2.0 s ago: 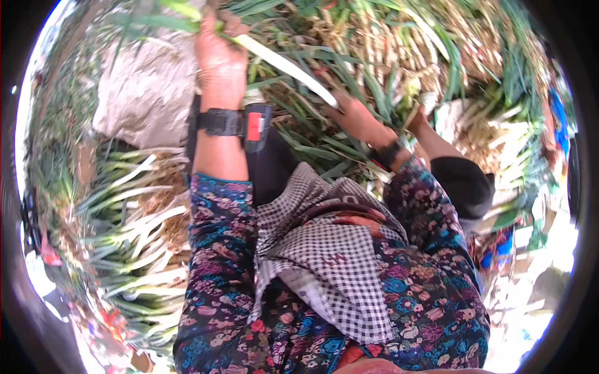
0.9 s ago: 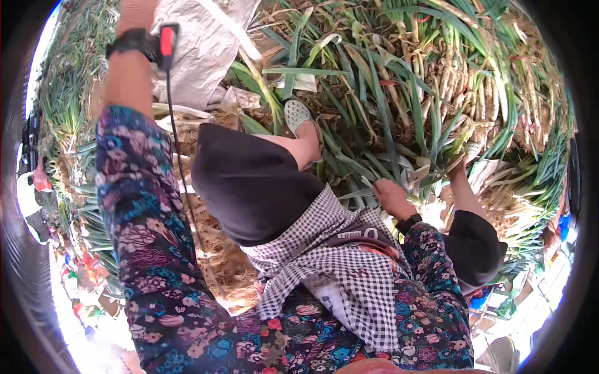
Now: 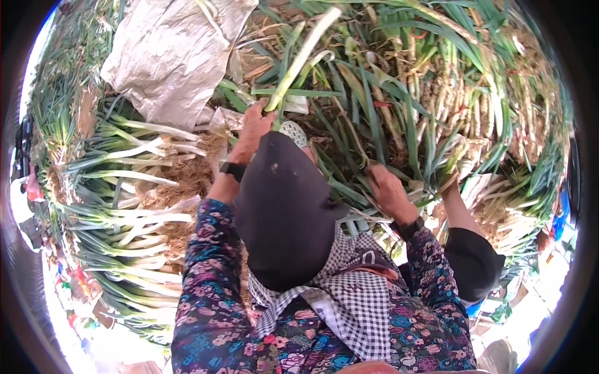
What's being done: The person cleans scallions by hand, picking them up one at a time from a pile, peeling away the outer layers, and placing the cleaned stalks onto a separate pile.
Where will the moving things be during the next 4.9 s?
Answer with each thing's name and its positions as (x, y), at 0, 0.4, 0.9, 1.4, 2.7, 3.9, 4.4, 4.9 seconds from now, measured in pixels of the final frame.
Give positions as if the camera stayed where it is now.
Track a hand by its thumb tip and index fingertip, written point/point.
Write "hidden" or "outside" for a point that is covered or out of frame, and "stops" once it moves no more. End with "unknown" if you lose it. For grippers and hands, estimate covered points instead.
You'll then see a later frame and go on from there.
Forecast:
pale scallion with sparse leaves: (293, 71) (376, 106) (449, 73) (440, 125) (468, 98) (464, 103) (446, 103) (454, 115)
left hand: (281, 108)/(276, 99) (302, 94)/(306, 95) (397, 10)/outside (448, 55)/(443, 41) (474, 115)/(473, 98) (468, 106)/(462, 99) (470, 98)/(468, 84) (468, 103)/(464, 97)
right hand: (375, 182)/(376, 173) (375, 122)/(373, 105) (458, 143)/(438, 137) (454, 152)/(429, 152) (412, 177)/(406, 172) (414, 194)/(412, 189) (415, 188)/(427, 182) (419, 198)/(417, 190)

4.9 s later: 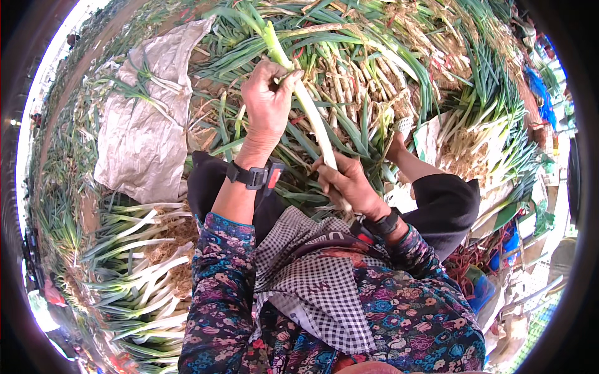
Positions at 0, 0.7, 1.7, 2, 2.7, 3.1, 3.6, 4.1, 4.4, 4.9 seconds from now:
pale scallion with sparse leaves: (299, 91) (315, 78) (317, 76) (328, 70) (299, 90) (329, 82) (333, 76) (301, 87) (296, 117) (212, 99)
left hand: (293, 75)/(285, 75) (310, 106)/(308, 102) (334, 140)/(330, 131) (295, 93)/(294, 82) (283, 71)/(302, 57) (312, 87)/(320, 88) (318, 137)/(322, 143) (260, 60)/(274, 61) (266, 62)/(285, 62) (156, 68)/(174, 56)
right hand: (325, 168)/(322, 163) (338, 149)/(336, 144) (339, 141)/(333, 133) (348, 140)/(349, 131) (326, 154)/(312, 151) (344, 136)/(329, 136) (358, 124)/(346, 123) (325, 139)/(326, 116) (319, 132)/(293, 137) (351, 206)/(353, 200)

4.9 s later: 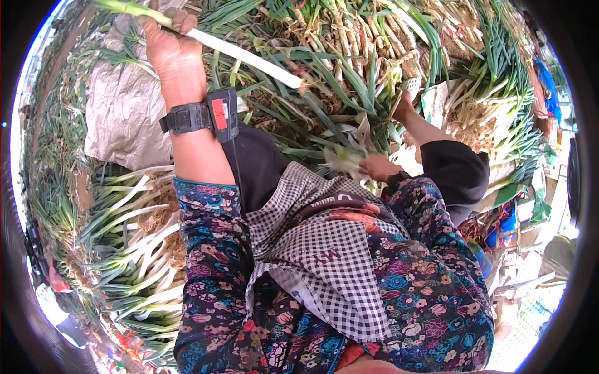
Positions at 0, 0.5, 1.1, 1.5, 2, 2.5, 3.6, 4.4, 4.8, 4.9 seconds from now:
pale scallion with sparse leaves: (211, 41) (277, 52) (428, 74) (517, 108) hidden hidden hidden hidden hidden hidden
thick scallion with broad leaves: hidden hidden hidden hidden (367, 42) (367, 42) (348, 50) (320, 41) (311, 27) (316, 30)
left hand: (146, 14)/(168, 0) (225, 8)/(237, 5) (362, 29)/(363, 26) (271, 18)/(264, 14) (263, 37)/(270, 33) (242, 52)/(254, 48) (304, 51)/(308, 54) (295, 28)/(285, 3) (289, 13)/outside (292, 13)/outside
right hand: (357, 164)/(358, 158) (291, 109)/(301, 100) (425, 114)/(419, 114) (389, 78)/(378, 73) (338, 69)/(339, 56) (349, 69)/(352, 69) (355, 81)/(349, 91) (339, 130)/(338, 115) (340, 113)/(332, 105) (342, 110)/(330, 113)

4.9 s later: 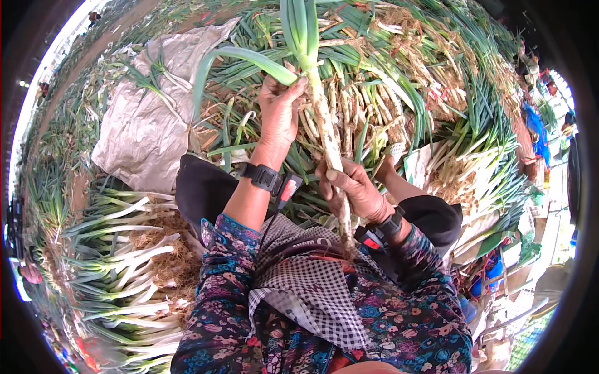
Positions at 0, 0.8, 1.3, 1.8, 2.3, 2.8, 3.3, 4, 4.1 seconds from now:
thick scallion with broad leaves: (318, 98) (342, 103) (341, 118) (352, 112) (368, 112) (361, 119) (355, 122) (334, 104) (328, 101)
left hand: (302, 81)/(292, 67) (315, 132)/(301, 118) (341, 112)/(335, 101) (356, 113)/(353, 110) (356, 144)/(360, 139) (358, 123)/(357, 121) (364, 121)/(362, 124) (325, 97)/(318, 102) (319, 84)/(317, 89)
right hand: (333, 168)/(323, 170) (345, 163)/(354, 157) (331, 177)/(330, 175) (341, 168)/(342, 166) (352, 164)/(350, 159) (346, 168)/(347, 165) (344, 173)/(343, 170) (335, 170)/(334, 165) (333, 169)/(332, 162)

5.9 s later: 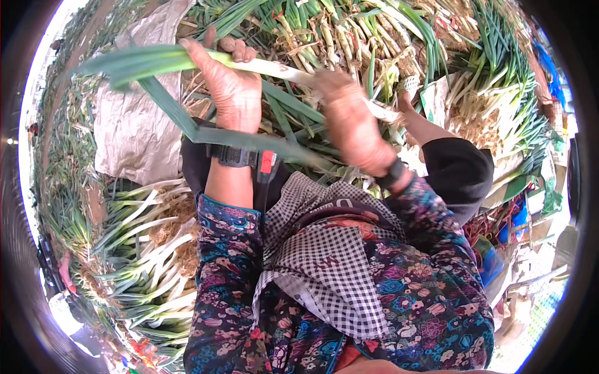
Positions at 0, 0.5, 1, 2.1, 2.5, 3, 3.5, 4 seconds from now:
thick scallion with broad leaves: (248, 65) (280, 81) (278, 76) (246, 80) (265, 84) (237, 91) (204, 78) (201, 69)
left hand: (179, 43)/(218, 28) (212, 28)/(279, 18) (202, 33)/(265, 11) (156, 47)/(200, 30) (195, 35)/(230, 26) (148, 50)/(180, 30) (120, 94)/(140, 75) (142, 76)/(169, 60)
right hand: (329, 110)/(319, 82) (284, 115)/(293, 118) (316, 93)/(316, 79) (324, 100)/(317, 107) (315, 119)/(302, 116) (357, 155)/(353, 152) (378, 137)/(380, 130) (282, 86)/(288, 73)

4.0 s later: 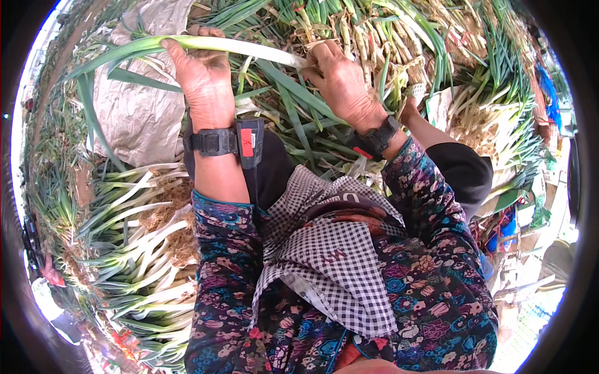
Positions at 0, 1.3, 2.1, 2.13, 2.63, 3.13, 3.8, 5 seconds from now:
thick scallion with broad leaves: (225, 45) (262, 62) (258, 65) (259, 66) (257, 59) (243, 56) (247, 66) (206, 59)
left hand: (158, 44)/(189, 32) (157, 37)/(189, 29) (132, 54)/(176, 23) (131, 54)/(175, 22) (143, 57)/(182, 30) (144, 56)/(181, 23) (123, 52)/(172, 8) (168, 49)/(180, 49)
right hand: (305, 74)/(313, 62) (341, 114)/(347, 102) (388, 99)/(378, 102) (394, 102)/(383, 107) (341, 99)/(345, 88) (341, 106)/(344, 100) (372, 106)/(368, 94) (384, 176)/(382, 167)

